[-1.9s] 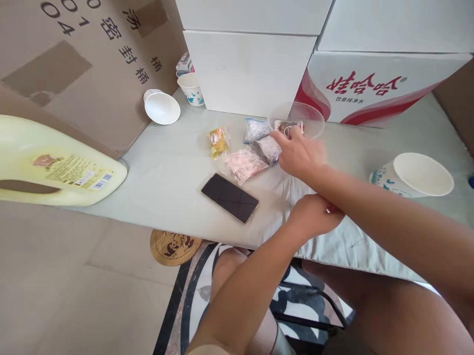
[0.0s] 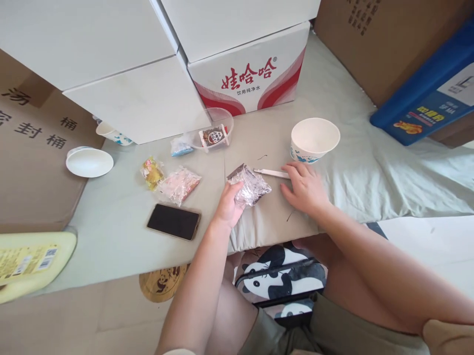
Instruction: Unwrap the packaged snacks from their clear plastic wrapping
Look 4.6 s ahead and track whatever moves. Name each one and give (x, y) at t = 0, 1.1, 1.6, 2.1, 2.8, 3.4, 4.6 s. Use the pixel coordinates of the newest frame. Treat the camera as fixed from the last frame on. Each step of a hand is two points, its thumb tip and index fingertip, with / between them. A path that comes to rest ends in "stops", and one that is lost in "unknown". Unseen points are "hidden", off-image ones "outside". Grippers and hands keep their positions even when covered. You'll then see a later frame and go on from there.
dark brown snack packet: (248, 184) (225, 181) (226, 180) (228, 180) (241, 197) (242, 191) (251, 193)
clear plastic wrap sheet: (251, 185) (230, 181) (232, 181) (233, 180) (243, 196) (246, 191) (254, 211)
white utility knife: (274, 174) (247, 187) (249, 188) (253, 186) (275, 176) stops
left hand: (244, 181)/(246, 175) (237, 190)/(225, 175) (236, 188)/(223, 175) (239, 186)/(227, 174) (235, 187)/(231, 191) (227, 185)/(225, 173) (225, 197)/(225, 191)
right hand: (283, 183)/(280, 174) (261, 193)/(258, 199) (262, 195)/(260, 199) (270, 192)/(270, 199) (261, 207)/(255, 193) (275, 194)/(268, 179) (281, 196)/(275, 193)

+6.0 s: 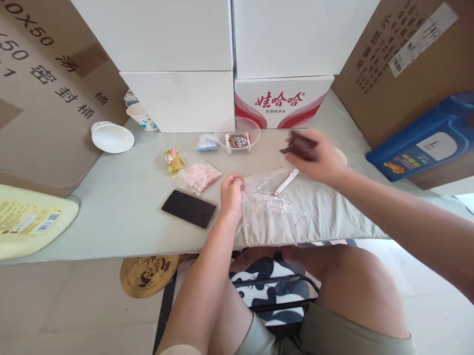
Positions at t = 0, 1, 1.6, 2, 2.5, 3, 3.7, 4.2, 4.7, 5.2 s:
dark brown snack packet: (302, 147) (238, 132) stops
clear plastic wrap sheet: (271, 197) (269, 209) (276, 204) (267, 194) (275, 198) (277, 197) (272, 199) (271, 200) (272, 204) (273, 206)
left hand: (243, 183)/(242, 182) (247, 188)/(247, 186) (266, 215)/(270, 215) (249, 207)/(248, 206) (251, 208)/(242, 207) (243, 193)/(234, 196) (243, 194)/(240, 198) (243, 195)/(240, 200) (246, 199)/(242, 203) (247, 203)/(244, 203)
right hand: (287, 155)/(288, 145) (281, 235)/(274, 220) (289, 220)/(279, 213) (309, 205)/(302, 206) (314, 209)/(312, 217) (316, 198)/(310, 201) (308, 199)/(301, 200) (307, 200)/(299, 201) (303, 203)/(296, 204) (303, 203)/(296, 205)

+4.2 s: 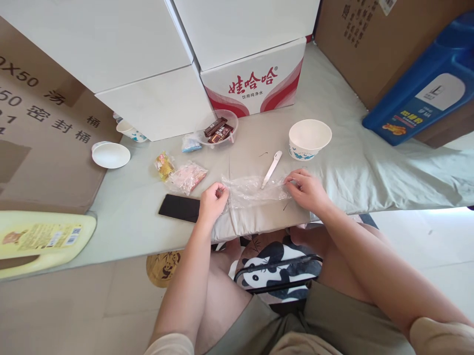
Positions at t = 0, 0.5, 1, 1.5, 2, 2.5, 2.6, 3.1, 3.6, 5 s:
clear plastic wrap sheet: (254, 190) (256, 194) (258, 195) (257, 187) (266, 210) (267, 202) (267, 199) (261, 203) (261, 198) (263, 207)
left hand: (227, 190)/(225, 195) (230, 193)/(227, 198) (232, 196)/(230, 196) (226, 189)/(223, 186) (240, 190)/(233, 185) (229, 175)/(222, 174) (230, 174)/(227, 175) (255, 181)/(253, 181) (256, 189)/(254, 181) (260, 190)/(256, 190)
right hand: (289, 184)/(284, 186) (286, 188)/(281, 190) (286, 188)/(281, 190) (296, 185)/(287, 167) (279, 193)/(271, 179) (271, 195)/(277, 196) (273, 191)/(277, 190) (268, 196)/(264, 190) (271, 190)/(267, 186) (269, 185)/(265, 187)

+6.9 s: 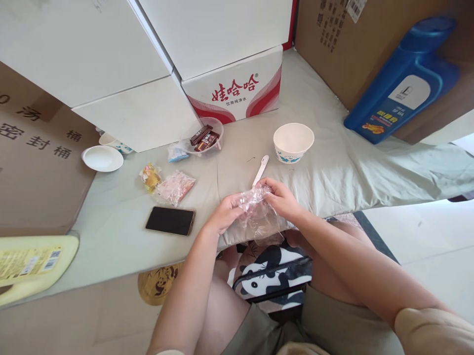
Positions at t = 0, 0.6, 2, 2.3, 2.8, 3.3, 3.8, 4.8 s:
clear plastic wrap sheet: (253, 212) (239, 196) (246, 189) (247, 186) (261, 180) (251, 156) hidden hidden
left hand: (252, 204)/(252, 199) (226, 187)/(220, 190) (233, 190)/(227, 186) (240, 186)/(233, 186) (261, 178)/(249, 175) (249, 156)/(244, 159) (289, 143)/(294, 138) (190, 195)/(183, 183)
right hand: (261, 194)/(257, 192) (267, 186)/(260, 178) (260, 191)/(261, 184) (265, 191)/(263, 189) (272, 178)/(266, 177) (247, 209)/(240, 210) (248, 208)/(241, 209) (249, 211)/(244, 214)

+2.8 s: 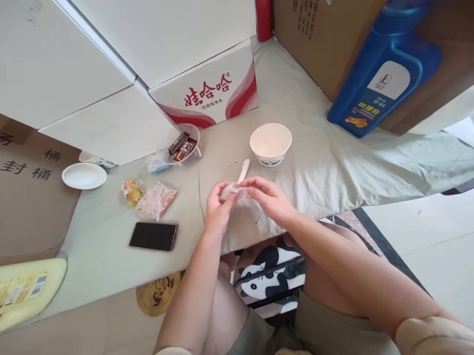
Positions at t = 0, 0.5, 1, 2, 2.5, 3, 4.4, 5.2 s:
clear plastic wrap sheet: (237, 194) (223, 170) hidden hidden hidden hidden hidden hidden
white utility knife: (243, 173) (243, 173) (243, 173) (243, 173) (243, 173) (243, 173) (220, 210) (240, 190)
pink snack in clear wrap: (157, 199) (157, 199) (157, 199) (163, 202) (156, 193) (235, 188) (216, 199) (213, 204)
left hand: (236, 191)/(227, 188) (221, 171)/(215, 174) (269, 149)/(273, 144) (173, 210)/(165, 198) (151, 200)/(152, 192) (219, 188)/(213, 182) (200, 197)/(210, 193) (191, 198)/(204, 196)
right hand: (247, 192)/(242, 190) (227, 224)/(221, 224) (229, 223)/(223, 223) (231, 224)/(227, 227) (230, 222)/(226, 223) (239, 199)/(238, 192) (222, 211)/(219, 208) (251, 191)/(243, 186)

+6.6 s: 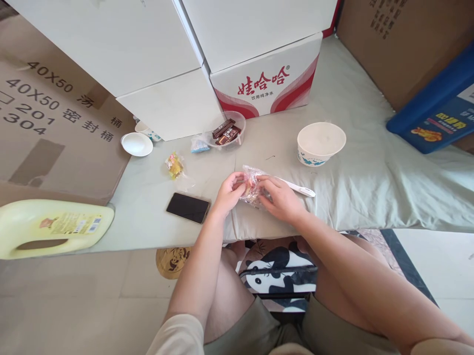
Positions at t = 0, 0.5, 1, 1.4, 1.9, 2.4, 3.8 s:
pink snack in clear wrap: (253, 185) (253, 187) (254, 189) (253, 189) (253, 191) (254, 191) (253, 201)
left hand: (250, 182)/(247, 176) (244, 182)/(242, 175) (252, 188)/(249, 179) (249, 185)/(247, 182) (249, 186)/(248, 182) (251, 185)/(249, 181) (254, 186)/(247, 187)
right hand: (261, 195)/(256, 192) (262, 206)/(251, 199) (264, 195)/(260, 194) (264, 195)/(260, 195) (264, 193)/(260, 194) (261, 201)/(256, 203) (267, 190)/(258, 186)

